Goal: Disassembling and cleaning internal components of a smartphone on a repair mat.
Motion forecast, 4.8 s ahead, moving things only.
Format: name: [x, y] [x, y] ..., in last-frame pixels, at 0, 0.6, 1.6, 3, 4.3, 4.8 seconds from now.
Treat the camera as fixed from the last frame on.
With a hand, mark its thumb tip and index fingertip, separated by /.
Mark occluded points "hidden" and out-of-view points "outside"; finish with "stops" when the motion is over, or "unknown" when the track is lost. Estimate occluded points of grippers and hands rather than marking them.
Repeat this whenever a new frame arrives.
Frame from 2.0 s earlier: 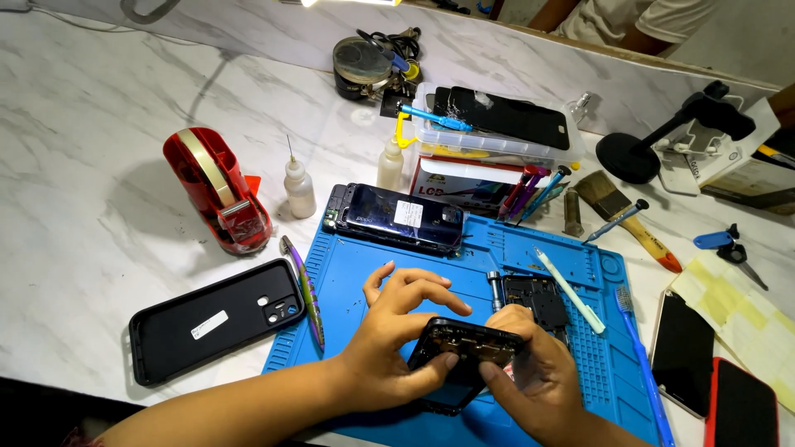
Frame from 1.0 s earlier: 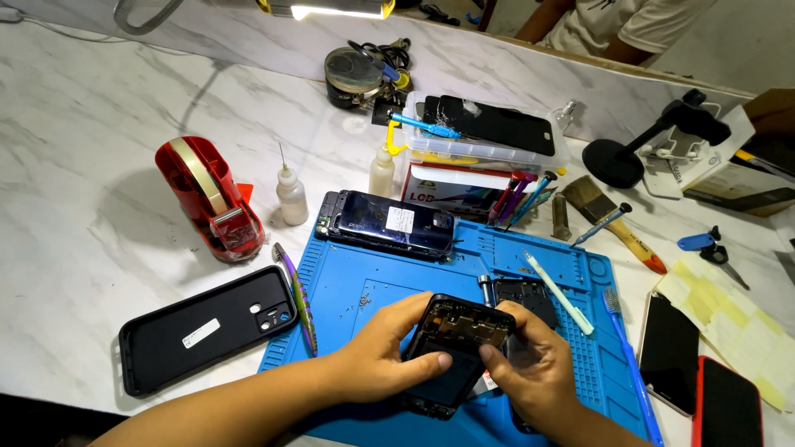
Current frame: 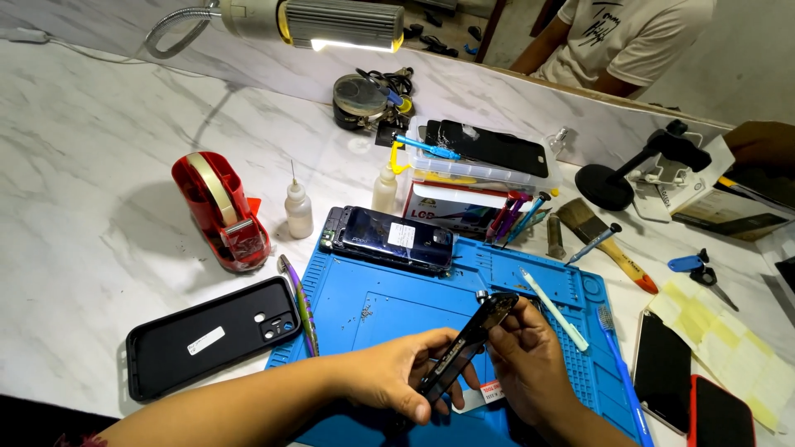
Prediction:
black smartphone with back removed: [455, 360] [461, 347] [454, 335] [458, 341] stops
left hand: [420, 411]/[477, 354] [457, 432]/[463, 315] [458, 430]/[450, 304] [467, 419]/[444, 311] [463, 408]/[442, 309] [462, 409]/[443, 313]
right hand: [491, 328]/[494, 307] [466, 373]/[499, 300] [463, 378]/[464, 374] [463, 393]/[470, 393] stops

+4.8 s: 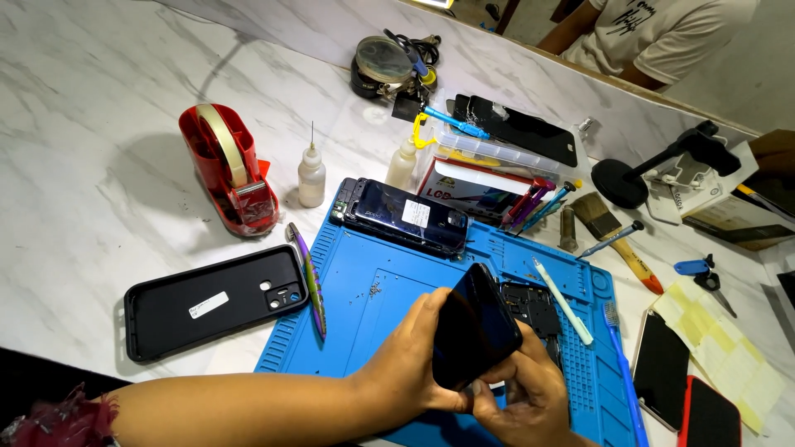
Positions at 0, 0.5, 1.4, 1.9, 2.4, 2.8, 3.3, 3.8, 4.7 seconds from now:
black smartphone with back removed: [475, 329] [475, 328] [474, 325] [465, 306] [473, 304] [476, 302] [475, 302] [473, 302] hidden
left hand: [473, 398]/[461, 300] [473, 398]/[461, 298] [475, 395]/[459, 294] [483, 392]/[449, 275] [468, 327]/[453, 270] [439, 281]/[451, 253] [431, 272]/[407, 211] [443, 275]/[412, 211] [421, 243]/[414, 233]
right hand: [472, 382]/[485, 388] [473, 382]/[483, 386] [473, 379]/[484, 382] [478, 359]/[476, 333] [500, 320]/[488, 310] [508, 308]/[490, 291] stops

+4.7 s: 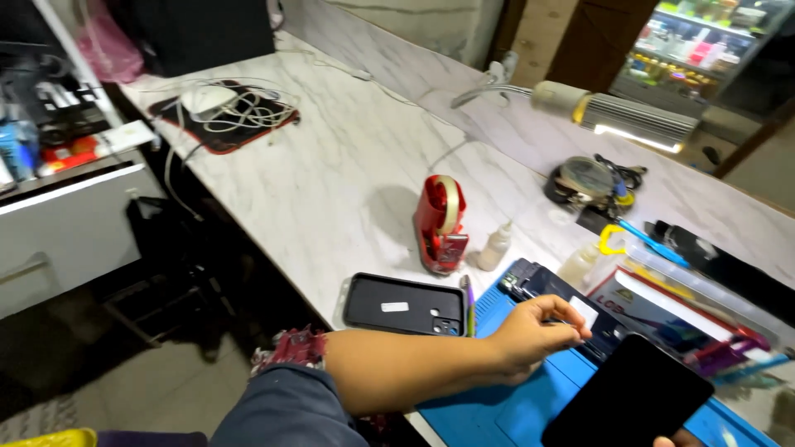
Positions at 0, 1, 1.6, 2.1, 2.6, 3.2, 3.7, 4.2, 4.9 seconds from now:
black smartphone with back removed: hidden hidden hidden [613, 420] [609, 423] [612, 427] [606, 414] [573, 400] [577, 410]
left hand: [578, 335]/[574, 323] [572, 327]/[574, 322] [582, 318]/[585, 303] [559, 312]/[579, 281] [561, 322]/[577, 265] [610, 366]/[617, 337] [610, 428]/[618, 351] [587, 420]/[607, 346] [596, 413]/[610, 355]

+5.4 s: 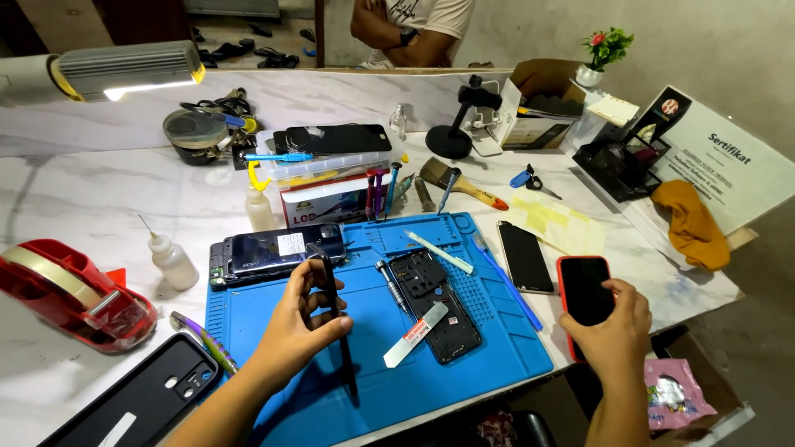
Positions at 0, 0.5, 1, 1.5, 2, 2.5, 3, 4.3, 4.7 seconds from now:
black smartphone with back removed: [338, 329] [336, 326] [328, 319] [329, 317] [331, 317] [331, 316] [332, 317] [334, 299] [332, 298]
smartphone in red case: [588, 302] [503, 324] stops
left hand: [349, 320]/[329, 270] [345, 316]/[328, 266] [341, 322]/[321, 259] [344, 325]/[321, 259] [343, 327]/[321, 258] [345, 326]/[323, 258] [346, 327]/[322, 259] [362, 334]/[313, 260] [365, 341]/[314, 262]
right hand: [566, 319]/[607, 286] [494, 341]/[519, 283] [533, 369]/[535, 317] [549, 339]/[513, 332] [540, 358]/[503, 338] [557, 346]/[518, 333] [567, 334]/[530, 319] [558, 316]/[513, 294] [557, 309]/[512, 295]

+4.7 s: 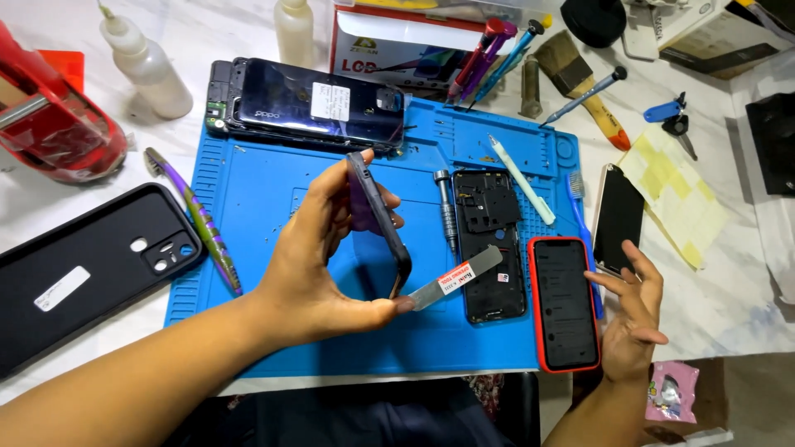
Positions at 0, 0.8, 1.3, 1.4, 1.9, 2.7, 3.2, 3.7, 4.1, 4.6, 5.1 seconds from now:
black smartphone with back removed: [379, 231] [364, 229] [371, 236] [369, 233] [361, 220] [369, 225] [371, 228] stops
left hand: [408, 309]/[366, 163] [405, 310]/[360, 157] [407, 314]/[371, 164] [406, 312]/[368, 163] [400, 291]/[359, 147] [407, 303]/[371, 154] [409, 309]/[373, 157] [409, 313]/[377, 165] stops
right hand: [669, 341]/[593, 275] [672, 352]/[591, 282] [651, 343]/[577, 273] [667, 346]/[597, 268] [692, 343]/[615, 273] [690, 340]/[606, 277] [690, 339]/[606, 278] [689, 338]/[605, 278] [688, 336]/[605, 278] [684, 339]/[599, 278] [681, 339]/[599, 278]

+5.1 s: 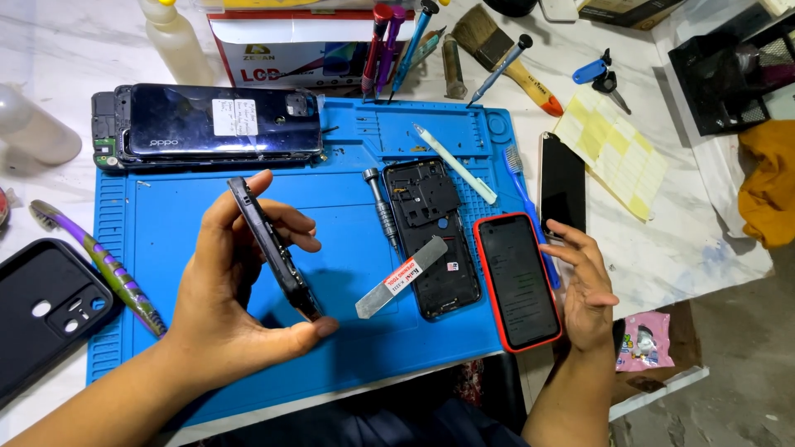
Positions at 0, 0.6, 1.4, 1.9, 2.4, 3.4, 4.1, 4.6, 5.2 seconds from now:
black smartphone with back removed: [275, 252] [275, 253] [278, 254] [279, 254] [279, 255] [280, 253] [294, 257] [287, 252] [296, 257]
right hand: [620, 298]/[543, 250] [621, 298]/[542, 250] [619, 298]/[542, 250] [619, 298]/[542, 250] [619, 297]/[543, 250] [592, 301]/[521, 250] [568, 287]/[520, 226] [598, 302]/[527, 248] [525, 292]/[489, 236]

